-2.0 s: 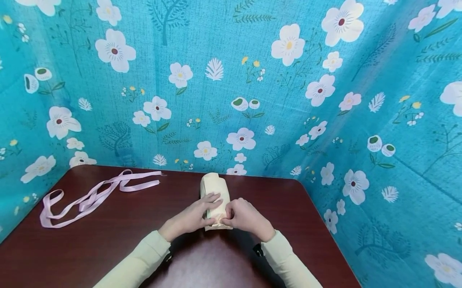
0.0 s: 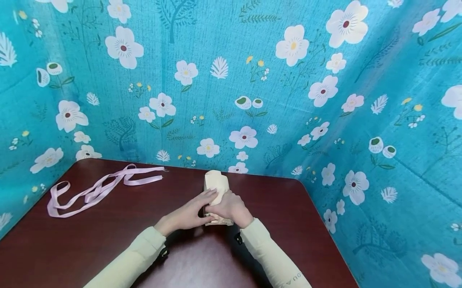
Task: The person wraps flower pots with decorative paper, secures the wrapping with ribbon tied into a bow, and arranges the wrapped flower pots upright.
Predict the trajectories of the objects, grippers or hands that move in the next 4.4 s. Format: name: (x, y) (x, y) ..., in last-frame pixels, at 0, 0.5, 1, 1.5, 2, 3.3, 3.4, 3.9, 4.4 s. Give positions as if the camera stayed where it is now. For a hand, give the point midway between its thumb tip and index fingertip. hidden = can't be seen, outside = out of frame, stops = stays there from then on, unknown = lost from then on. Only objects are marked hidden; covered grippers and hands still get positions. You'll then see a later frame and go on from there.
pink satin ribbon: (100, 190) (100, 190) (102, 189) (106, 189) (114, 187) (123, 186) stops
left hand: (219, 205) (185, 186) (143, 187) (172, 195) (196, 166) (181, 178) (171, 183) (159, 192) (165, 184)

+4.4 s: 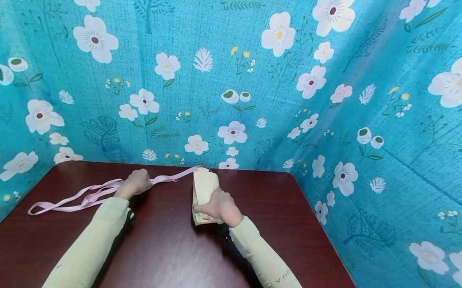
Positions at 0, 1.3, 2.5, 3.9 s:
pink satin ribbon: (103, 191) (129, 187) (129, 187) (150, 191)
left hand: (151, 185) (210, 196) (213, 208) (213, 207)
right hand: (208, 205) (204, 207) (218, 174) (264, 185)

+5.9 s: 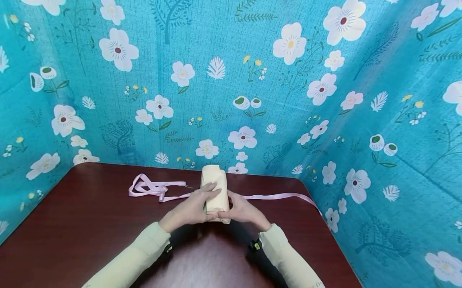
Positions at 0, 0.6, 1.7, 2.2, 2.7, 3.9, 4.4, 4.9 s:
left hand: (224, 203) (227, 193) (226, 196) (229, 197) (228, 197) (227, 199) stops
right hand: (220, 205) (224, 197) (222, 200) (226, 204) (232, 200) (283, 201) (274, 186) (253, 156)

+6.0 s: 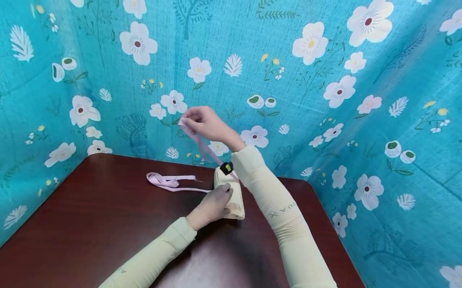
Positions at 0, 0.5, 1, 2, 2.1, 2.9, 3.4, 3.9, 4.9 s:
flower pot wrapped in cream paper: (230, 194) (226, 175) (232, 209) (230, 194) (230, 194) (228, 193) (228, 193) (228, 193) (229, 197)
pink satin ribbon: (188, 190) (167, 182) (186, 202) (186, 202) (186, 202) (204, 193) (206, 192) (209, 191) (241, 183)
left hand: (234, 200) (228, 195) (234, 203) (235, 203) (236, 203) (175, 172) (172, 178) (173, 149) (273, 166)
right hand: (183, 123) (124, 173) (168, 172) (230, 200) stops

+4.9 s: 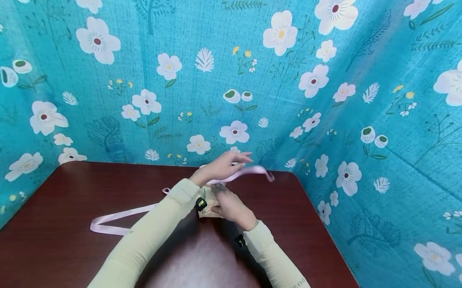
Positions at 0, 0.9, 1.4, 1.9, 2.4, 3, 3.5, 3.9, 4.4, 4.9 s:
pink satin ribbon: (220, 181) (210, 177) (223, 185) (216, 183) (208, 184) (203, 186) stops
left hand: (251, 161) (209, 173) (237, 168) (219, 194) (214, 200) (207, 203) stops
right hand: (214, 198) (213, 198) (214, 200) (213, 198) (206, 202) (206, 198) (230, 196) (251, 206) (227, 197) (217, 199)

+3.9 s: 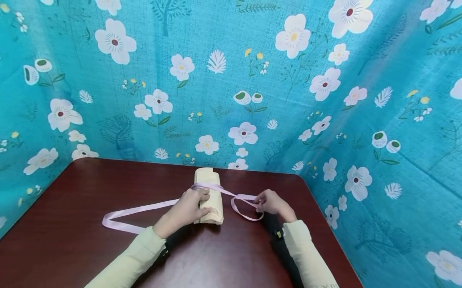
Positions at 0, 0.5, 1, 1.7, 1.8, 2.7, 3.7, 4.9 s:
left hand: (213, 208) (213, 208) (214, 205) (210, 204) (210, 204) (162, 199) (216, 194) (218, 203)
right hand: (259, 207) (235, 198) (225, 200) (225, 201) (224, 201) (226, 201) (226, 203) (226, 193)

